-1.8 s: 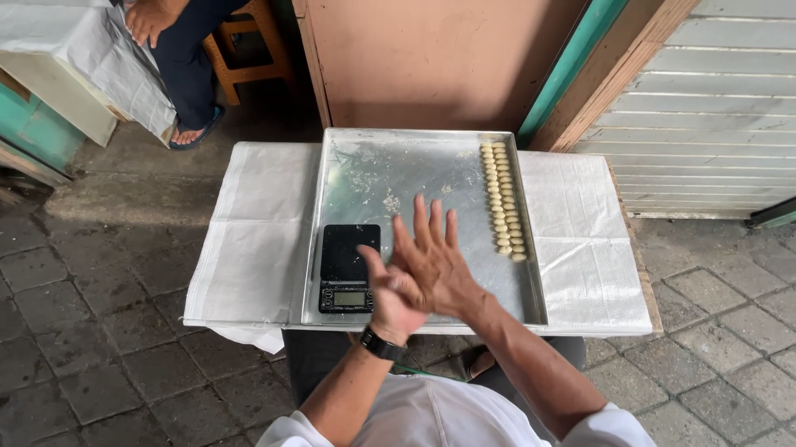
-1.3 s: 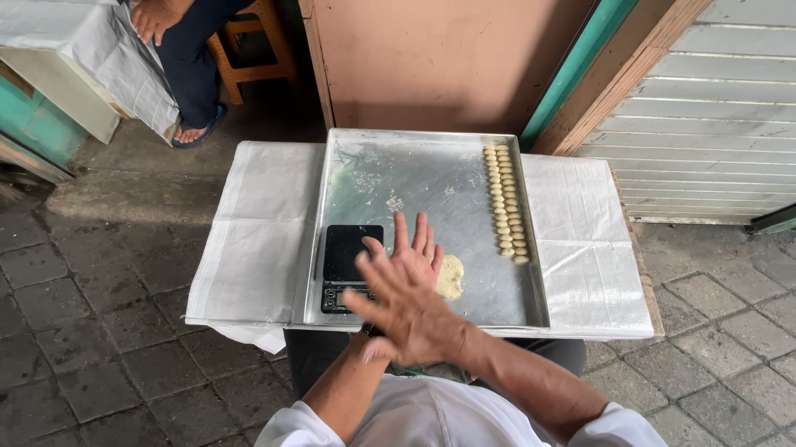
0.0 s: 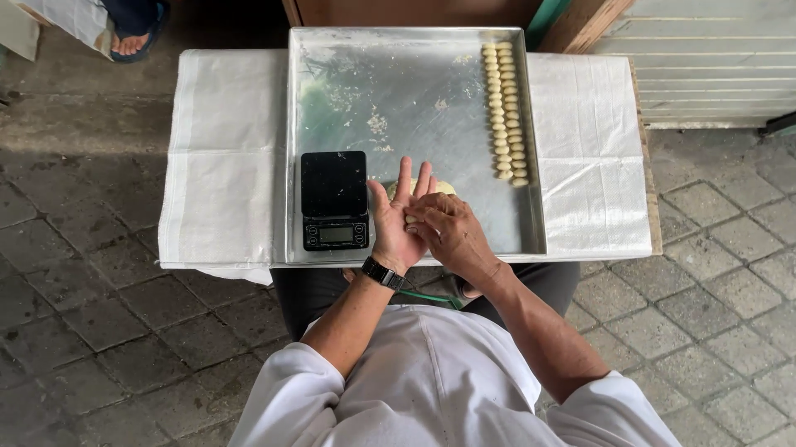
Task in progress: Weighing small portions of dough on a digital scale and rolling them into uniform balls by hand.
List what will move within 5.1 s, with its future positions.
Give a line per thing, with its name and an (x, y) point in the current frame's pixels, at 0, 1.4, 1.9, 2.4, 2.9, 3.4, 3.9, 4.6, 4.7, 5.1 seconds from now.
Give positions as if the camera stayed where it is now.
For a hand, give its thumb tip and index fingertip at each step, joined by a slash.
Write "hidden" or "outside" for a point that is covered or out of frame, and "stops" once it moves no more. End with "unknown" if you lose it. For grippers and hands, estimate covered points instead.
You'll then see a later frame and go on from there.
small oval dough piece: (412, 220) (505, 182) (474, 188) (459, 202) (443, 216) (425, 233) (429, 222) (504, 183) stops
left hand: (364, 180)/(406, 156) (318, 199)/(345, 179) (408, 194)/(417, 175) (399, 168)/(427, 148) (395, 179)/(464, 157) (376, 178)/(418, 164) (393, 175)/(428, 162) (365, 190)/(393, 177) (363, 192)/(390, 181) (361, 191)/(382, 181)
right hand: (408, 225)/(406, 212) (511, 189)/(507, 183) (475, 197)/(478, 192) (379, 275)/(375, 205) (403, 182)/(430, 116) (445, 182)/(428, 137) (429, 229)/(428, 211) (504, 186)/(505, 181) stops

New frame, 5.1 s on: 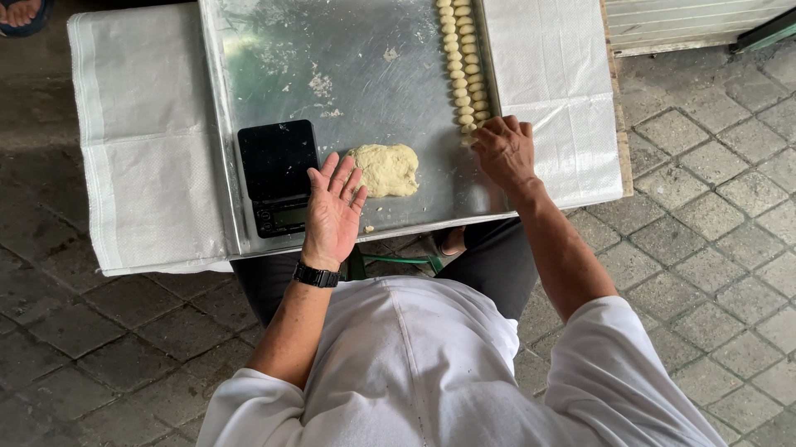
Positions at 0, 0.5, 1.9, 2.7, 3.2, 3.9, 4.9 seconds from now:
small weighed dough piece: hidden hidden hidden (460, 191) (430, 189) (389, 194) (288, 163)
left hand: (308, 170)/(333, 153) (299, 176)/(320, 159) (404, 184)/(413, 167) (376, 256)/(359, 217) (372, 255)/(359, 210) (380, 197)/(384, 186) (291, 166)/(287, 156)
right hand: (473, 145)/(474, 139) (481, 142)/(480, 133) (411, 194)/(421, 183) (440, 194)/(447, 186) (418, 196)/(430, 175) (405, 195)/(391, 170) (403, 190)/(406, 159)

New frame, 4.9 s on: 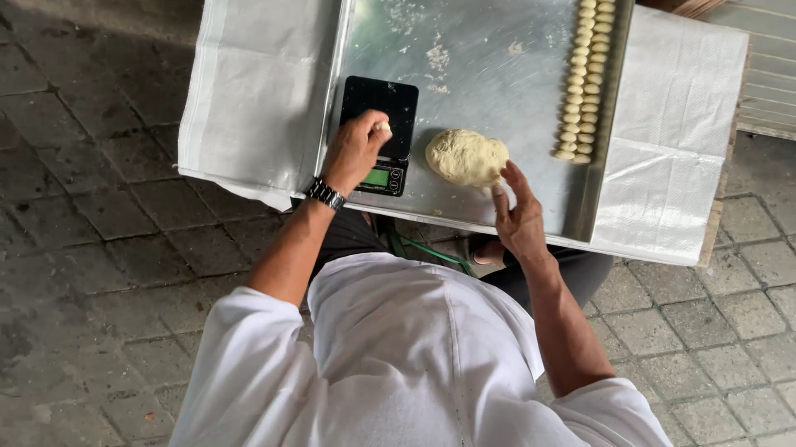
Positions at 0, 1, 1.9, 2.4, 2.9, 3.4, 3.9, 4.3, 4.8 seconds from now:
small weighed dough piece: (383, 127) (384, 125) (384, 125) (384, 125) (439, 185) (426, 188) (383, 128) stops
left hand: (390, 130)/(389, 119) (278, 142)/(262, 122) (280, 143)/(265, 124) (388, 139)/(366, 109) (438, 194)/(450, 172) (424, 187)/(430, 186) (367, 114)/(366, 101) (252, 136)/(255, 130) (255, 135)/(257, 129)
right hand: (493, 188)/(506, 160) (535, 199)/(536, 199) (539, 198)/(536, 199) (539, 190)/(537, 189) (440, 188)/(444, 182) (455, 205)/(455, 200) (492, 201)/(480, 195) (512, 203)/(499, 196) (503, 199)/(509, 206)

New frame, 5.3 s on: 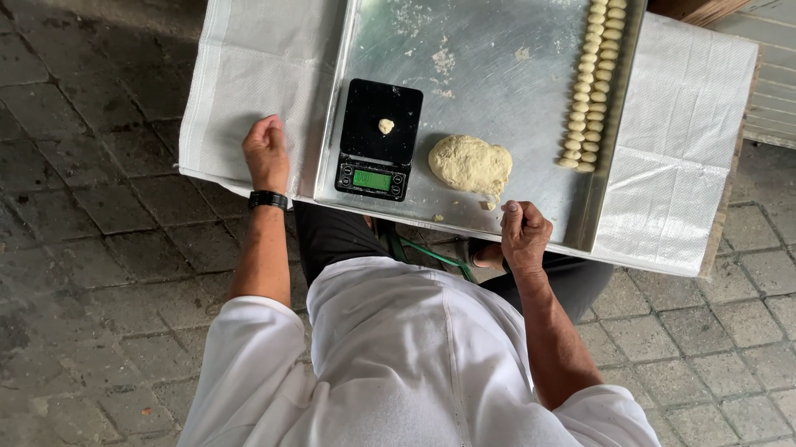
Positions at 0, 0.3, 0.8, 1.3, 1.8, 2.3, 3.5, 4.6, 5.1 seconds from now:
small weighed dough piece: (386, 125) (386, 125) (408, 148) hidden hidden hidden hidden hidden hidden
left hand: (278, 125)/(278, 115) (371, 111)/(368, 97) (408, 144)/(405, 142) (409, 155)/(450, 124) (440, 176)/(496, 149) (396, 163)/(460, 123) (395, 156)/(468, 114) (429, 151)/(512, 126) (394, 127)/(466, 81)
right hand: (514, 199)/(502, 212) (523, 196)/(509, 211) (528, 187)/(508, 198) (381, 250)/(397, 165) (389, 235)/(394, 142) (442, 213)/(470, 122) (454, 220)/(492, 130) (444, 187)/(477, 83) (432, 224)/(458, 141)

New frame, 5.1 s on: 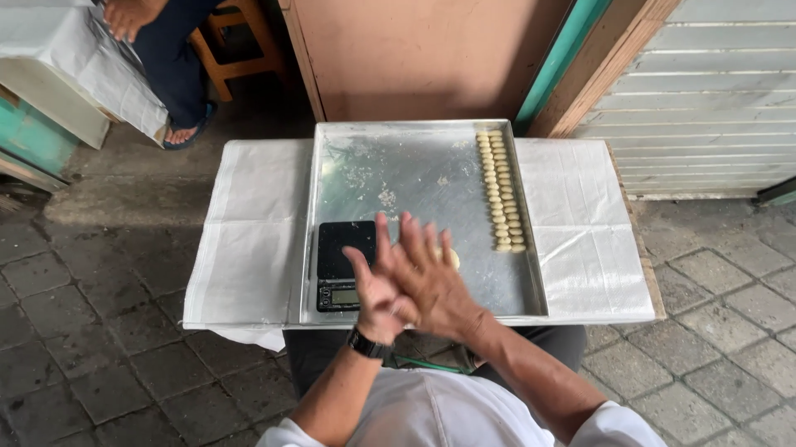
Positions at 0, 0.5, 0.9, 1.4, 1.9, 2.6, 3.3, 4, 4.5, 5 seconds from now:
left hand: (340, 247)/(383, 209) (343, 245)/(377, 205) (359, 254)/(379, 211) (337, 244)/(377, 202) (339, 253)/(373, 207) (349, 242)/(384, 204) (338, 242)/(378, 204) (337, 248)/(379, 210) (363, 241)/(395, 206) (362, 256)/(394, 214)
right hand: (380, 308)/(379, 244) (346, 359)/(327, 291) (347, 357)/(330, 287) (374, 286)/(374, 214) (371, 337)/(357, 261) (369, 335)/(364, 255) (385, 293)/(389, 227) (379, 281)/(376, 219) (357, 347)/(342, 280) (358, 284)/(358, 222)

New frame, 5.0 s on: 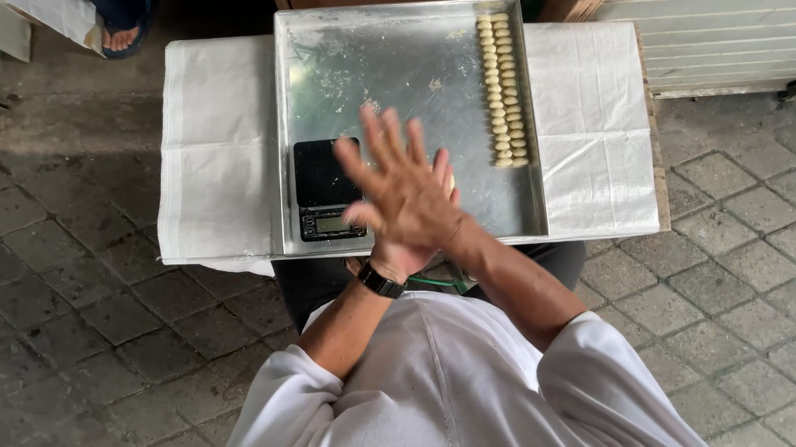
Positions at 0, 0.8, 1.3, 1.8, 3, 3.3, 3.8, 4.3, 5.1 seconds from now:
small weighed dough piece: hidden hidden hidden (411, 214) (409, 223) (420, 221) (461, 209) (490, 214) (524, 165)
left hand: (342, 183)/(380, 129) (333, 172)/(389, 126) (361, 205)/(370, 135) (351, 171)/(403, 139) (350, 169)/(398, 136) (362, 166)/(410, 134) (447, 195)/(458, 177) (489, 221)/(488, 204) (528, 175)/(528, 172)
right hand: (341, 215)/(335, 141) (360, 222)/(357, 145) (350, 282)/(328, 190) (429, 163)/(412, 93) (458, 147)/(434, 93) (414, 234)/(414, 197) (460, 216)/(462, 198) (493, 226)/(499, 200) (569, 239)/(581, 222)

